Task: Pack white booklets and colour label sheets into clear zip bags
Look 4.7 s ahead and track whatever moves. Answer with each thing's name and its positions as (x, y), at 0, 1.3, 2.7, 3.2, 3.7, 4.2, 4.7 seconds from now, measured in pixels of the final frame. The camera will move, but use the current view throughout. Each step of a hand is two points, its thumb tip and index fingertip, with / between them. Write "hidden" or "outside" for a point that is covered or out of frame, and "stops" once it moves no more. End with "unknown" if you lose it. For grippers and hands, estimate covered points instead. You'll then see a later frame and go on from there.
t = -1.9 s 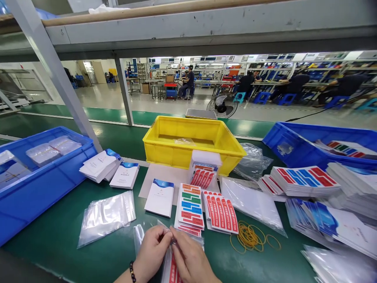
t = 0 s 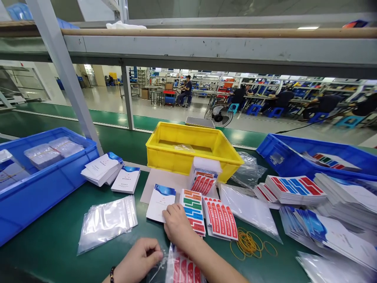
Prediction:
clear zip bag: (158, 267) (221, 275) (221, 275) (185, 269) (188, 274) (185, 265) (189, 265)
white booklet with blue top: (161, 203) (184, 256) (182, 248) (202, 219) (195, 231) (184, 273) (186, 274)
multicolour label sheet: (193, 211) (197, 232) (182, 237) (205, 213) (196, 225) (184, 268) (186, 268)
red label sheet: (221, 219) (221, 219) (184, 240) (202, 214) (195, 227) (185, 266) (190, 267)
left hand: (167, 252)/(158, 264) (180, 221)/(191, 237) (183, 230)/(188, 233) (183, 244)/(184, 247) (185, 244)/(186, 251) (185, 234)/(183, 242) (185, 236)/(179, 240)
right hand: (167, 219)/(164, 217) (207, 205)/(207, 212) (189, 236)/(197, 246) (215, 214)/(213, 210) (206, 218)/(205, 219) (191, 248)/(191, 252) (194, 245)/(191, 241)

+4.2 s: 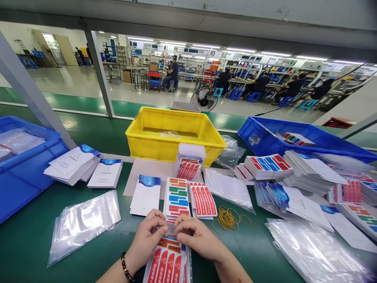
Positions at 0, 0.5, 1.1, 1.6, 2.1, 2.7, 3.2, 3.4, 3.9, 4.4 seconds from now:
clear zip bag: (168, 261) (172, 261) (172, 266) (173, 267) (173, 267) (173, 267) hidden hidden hidden hidden
red label sheet: (166, 268) (172, 267) (173, 273) (171, 279) (171, 279) (171, 279) hidden hidden hidden hidden
clear zip bag: (85, 224) (85, 224) (85, 224) (87, 224) (85, 225) (144, 238) (149, 238) (154, 236) (164, 247) (160, 253)
left hand: (168, 226)/(167, 234) (169, 227)/(163, 232) (172, 235)/(169, 242) (108, 212)/(106, 221) (102, 218)/(99, 229) (165, 214)/(160, 229) (166, 228)/(158, 237) (161, 220)/(155, 229) (156, 234)/(156, 238) (164, 251)/(159, 256)
right hand: (175, 238)/(176, 242) (179, 234)/(176, 230) (175, 235)/(175, 242) (157, 278)/(151, 243) (159, 277)/(154, 241) (168, 233)/(158, 215) (170, 219)/(171, 229) (164, 228)/(163, 219) (170, 242)/(185, 252) (150, 209)/(146, 210)

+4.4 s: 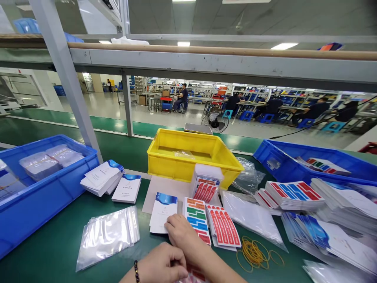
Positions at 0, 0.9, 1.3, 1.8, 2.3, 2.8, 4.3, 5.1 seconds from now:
clear zip bag: (186, 274) (215, 275) (215, 275) (215, 275) (215, 275) (215, 275) (215, 275) outside
white booklet with blue top: (164, 212) (184, 253) (186, 256) (188, 262) (185, 260) (185, 261) (190, 261) (199, 242)
multicolour label sheet: (197, 219) (196, 217) (196, 218) (209, 219) (188, 262) (189, 263) (193, 257) (202, 238)
red label sheet: (224, 226) (224, 226) (224, 226) (224, 226) (221, 223) (221, 223) (193, 260) (201, 239)
left hand: (189, 275)/(183, 281) (183, 245)/(191, 242) (186, 249)/(194, 248) (185, 235)/(194, 248) (187, 236)/(193, 244) (187, 236)/(192, 245) (194, 254)/(196, 252) (192, 259)/(191, 266)
right hand: (169, 228)/(165, 229) (204, 206)/(202, 206) (203, 206)/(202, 204) (221, 201)/(216, 206) (216, 228)/(223, 230) (221, 237)/(222, 234) (205, 239)/(198, 231) (212, 229)/(209, 226)

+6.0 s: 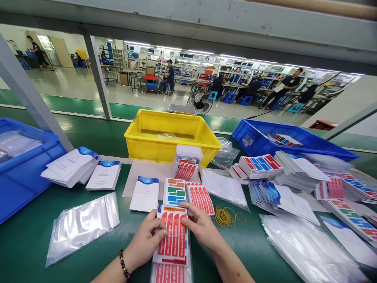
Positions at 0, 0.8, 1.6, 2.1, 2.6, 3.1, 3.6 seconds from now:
clear zip bag: (171, 269) (171, 257) (169, 260) (168, 262) (170, 260) (172, 260) (179, 260)
white booklet with blue top: (171, 237) (171, 262) (169, 264) (168, 266) (169, 264) (172, 264) hidden
multicolour label sheet: (173, 232) (172, 257) (169, 259) (168, 261) (170, 260) (173, 258) hidden
red label sheet: (172, 234) (172, 264) (167, 266) (167, 268) (169, 267) (173, 267) (180, 266)
left hand: (168, 229)/(167, 238) (170, 228)/(163, 234) (171, 229)/(165, 235) (170, 230)/(166, 237) (168, 227)/(163, 234) (164, 225)/(164, 225) (101, 217)/(97, 229)
right hand: (180, 219)/(176, 207) (176, 231)/(176, 232) (174, 232)/(174, 237) (173, 232)/(174, 238) (173, 229)/(176, 237) (175, 226)/(174, 232) (152, 281)/(147, 252)

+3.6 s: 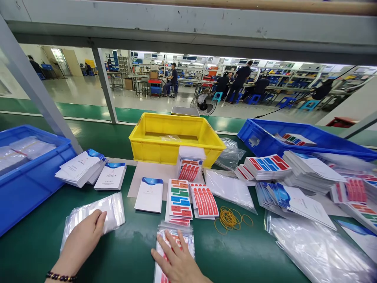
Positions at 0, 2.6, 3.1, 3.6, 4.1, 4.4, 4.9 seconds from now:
clear zip bag: (94, 220) (161, 251) (151, 258) (199, 245) stops
white booklet with blue top: (149, 194) (149, 194) (149, 194) (165, 240) (182, 237) (179, 234) (169, 233)
multicolour label sheet: (180, 200) (180, 200) (180, 200) (180, 198) (180, 197) (180, 197) (183, 223)
left hand: (107, 214)/(104, 226) (156, 251)/(149, 260) (154, 245)/(150, 256) (156, 239)/(171, 234) (178, 231)/(188, 237) (174, 226)/(185, 233) (169, 207)/(181, 222)
right hand: (157, 279)/(151, 250) (163, 236)/(162, 235) (156, 209)/(155, 212) (188, 188)/(186, 182) (186, 186)/(186, 180) (187, 186)/(186, 183) (195, 196)/(200, 207)

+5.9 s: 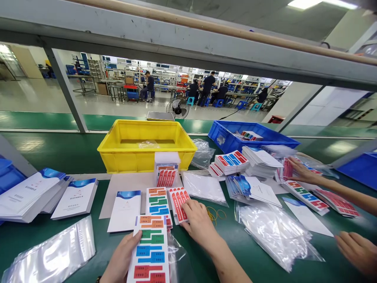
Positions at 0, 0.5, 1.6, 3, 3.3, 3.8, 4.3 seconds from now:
clear zip bag: (176, 255) (176, 255) (176, 255) (155, 276) (155, 281) outside (152, 278)
white booklet with blue top: (148, 253) (148, 253) (147, 256) (162, 217) (160, 231) (159, 249) (150, 282)
multicolour label sheet: (150, 252) (150, 251) (151, 253) (167, 211) (163, 225) (160, 243) (153, 279)
red label sheet: (180, 204) (180, 204) (177, 205) (160, 215) (157, 228) (155, 244) outside
left hand: (146, 230)/(150, 230) (148, 230)/(152, 230) (147, 228)/(150, 231) (151, 253)/(152, 265) (152, 249)/(152, 259) (154, 250)/(153, 260) (150, 240)/(151, 239)
right hand: (183, 218)/(182, 212) (184, 219)/(182, 211) (189, 211)/(180, 205) (179, 204)/(179, 203) (171, 210)/(172, 209) (166, 222)/(165, 219) (160, 254)/(159, 254)

